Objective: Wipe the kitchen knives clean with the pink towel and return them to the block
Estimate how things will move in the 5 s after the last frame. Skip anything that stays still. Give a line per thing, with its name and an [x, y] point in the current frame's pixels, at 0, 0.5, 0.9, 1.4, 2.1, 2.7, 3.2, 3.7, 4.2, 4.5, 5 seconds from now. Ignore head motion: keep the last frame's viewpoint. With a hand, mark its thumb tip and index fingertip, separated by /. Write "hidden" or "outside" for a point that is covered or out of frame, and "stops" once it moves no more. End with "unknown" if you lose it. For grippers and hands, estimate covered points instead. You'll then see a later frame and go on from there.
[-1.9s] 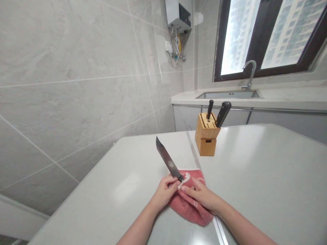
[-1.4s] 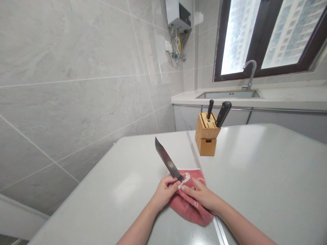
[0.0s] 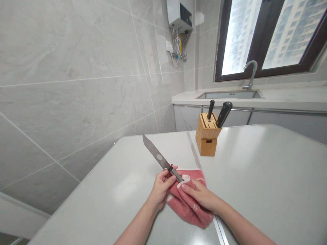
large knife with steel and black handle: [163, 161] [158, 158] [164, 158] [168, 157] [185, 169] [192, 171] [196, 170] [191, 174] [165, 154] [185, 113] [215, 102]
pink towel: [190, 199] [189, 199] [189, 199] [189, 197] [194, 187] [194, 193] [194, 194] [198, 187] [201, 185] [203, 186] [206, 186]
left hand: [177, 176]/[177, 168] [167, 167]/[168, 160] [170, 170]/[171, 161] [173, 172]/[175, 164] [180, 180]/[187, 180] [188, 189]/[190, 194] [189, 192]/[189, 192] [182, 183]/[183, 178] [156, 148]/[151, 152] [194, 94]/[183, 102] [243, 84]/[230, 90]
right hand: [182, 186]/[179, 185] [183, 185]/[177, 183] [182, 192]/[178, 187] [187, 177]/[179, 175] [200, 164]/[183, 169] [188, 179]/[185, 171] [189, 175]/[187, 171] [202, 163]/[197, 165] [211, 161]/[202, 164] [212, 161]/[205, 165] [217, 162]/[211, 166]

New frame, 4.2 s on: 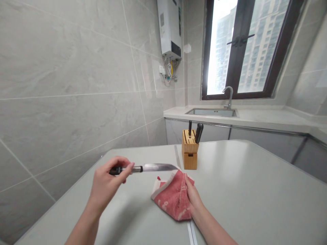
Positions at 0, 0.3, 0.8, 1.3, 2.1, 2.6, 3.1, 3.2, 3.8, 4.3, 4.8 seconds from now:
large knife with steel and black handle: [146, 167] [162, 134] [185, 126] hidden hidden [186, 136] stops
small black-handled knife: [190, 128] [190, 128] [190, 128] [190, 128] [190, 128] [190, 128] [190, 128] [190, 127] [190, 120] [155, 136] [140, 173]
pink towel: [174, 196] [176, 196] [178, 196] [178, 197] [177, 198] [174, 200] [176, 200] [176, 200] [177, 199] [173, 200] [168, 200]
left hand: [133, 163]/[130, 166] [157, 128]/[151, 132] [191, 121]/[185, 123] [198, 129]/[194, 121] [204, 144]/[202, 137] unknown
right hand: [184, 174]/[177, 177] [185, 174]/[180, 178] [187, 174]/[184, 178] [187, 175]/[183, 177] [187, 174]/[181, 176] [182, 177]/[178, 178] unknown

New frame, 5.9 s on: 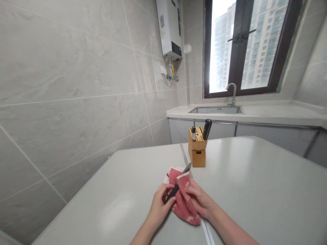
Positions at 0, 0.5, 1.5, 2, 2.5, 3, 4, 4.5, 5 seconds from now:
small black-handled knife: [177, 186] [181, 189] [182, 185] [180, 183] [173, 183] [169, 182] [171, 178] [181, 185] [183, 184]
left hand: [177, 196]/[177, 189] [177, 198]/[175, 186] [171, 190]/[170, 197] [165, 186]/[165, 195] [155, 182]/[158, 188] [150, 181]/[153, 186] [154, 182]/[157, 189] [171, 190]/[171, 198] [171, 190]/[171, 196]
right hand: [185, 187]/[185, 182] [183, 182]/[180, 180] [185, 178]/[182, 177] [186, 177]/[183, 175] [188, 175]/[184, 175] [189, 175]/[186, 175] [187, 177]/[183, 175] [183, 180]/[179, 179] [185, 178]/[182, 177]

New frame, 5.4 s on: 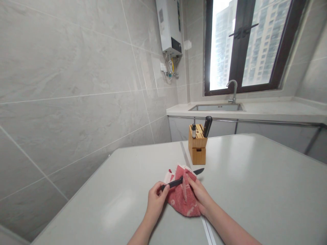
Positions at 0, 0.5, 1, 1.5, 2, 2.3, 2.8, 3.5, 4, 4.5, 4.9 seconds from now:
small black-handled knife: [182, 180] [181, 180] [178, 179] [173, 179] [166, 179] [164, 179] [162, 176] [163, 172] [169, 170] [179, 175] [182, 180]
left hand: [169, 185]/[169, 192] [168, 185]/[169, 193] [162, 182]/[164, 191] [156, 180]/[158, 188] [147, 179]/[150, 185] [145, 179]/[148, 185] [144, 179]/[148, 187] [145, 179]/[150, 185] [152, 179]/[158, 183] [163, 181]/[166, 192] [171, 188]/[173, 194]

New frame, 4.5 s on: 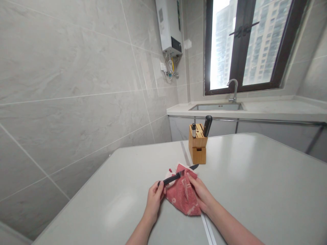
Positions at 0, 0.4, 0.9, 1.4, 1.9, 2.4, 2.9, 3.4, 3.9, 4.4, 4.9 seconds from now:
small black-handled knife: [179, 175] [182, 179] [183, 179] [183, 179] [182, 180] [182, 178] [181, 177] [179, 177] [173, 179] [168, 180] [164, 174]
left hand: [164, 181]/[166, 191] [172, 188]/[174, 193] [165, 182]/[172, 195] [171, 187]/[172, 197] [173, 189]/[172, 198] [171, 187]/[171, 197] [165, 184]/[165, 195] [161, 182]/[161, 193] [154, 180]/[155, 189] [149, 180]/[151, 187] [144, 179]/[147, 186]
right hand: [186, 173]/[182, 171] [185, 175]/[182, 172] [185, 174]/[182, 171] [185, 174]/[182, 172] [185, 174]/[182, 171] [185, 174]/[183, 172] [185, 174]/[182, 171] [185, 174]/[182, 171] [187, 173]/[183, 171] [189, 172]/[186, 171] [190, 171]/[189, 171]

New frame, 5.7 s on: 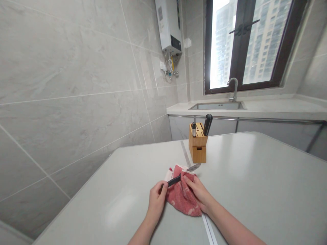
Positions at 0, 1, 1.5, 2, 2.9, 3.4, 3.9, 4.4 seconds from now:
small black-handled knife: [181, 177] [181, 178] [172, 169] [172, 167] [184, 178] [186, 176] [185, 176] [184, 173]
left hand: [168, 184]/[171, 189] [170, 186]/[173, 189] [165, 181]/[168, 186] [162, 180]/[165, 187] [174, 188]/[178, 190] [174, 189]/[176, 200] [179, 196]/[176, 200] [180, 200]/[173, 200]
right hand: [184, 176]/[181, 174] [184, 175]/[181, 173] [185, 176]/[182, 170] [185, 175]/[182, 171] [182, 178]/[180, 176] [186, 174]/[182, 174] [181, 179]/[179, 180] [176, 192]/[176, 186]

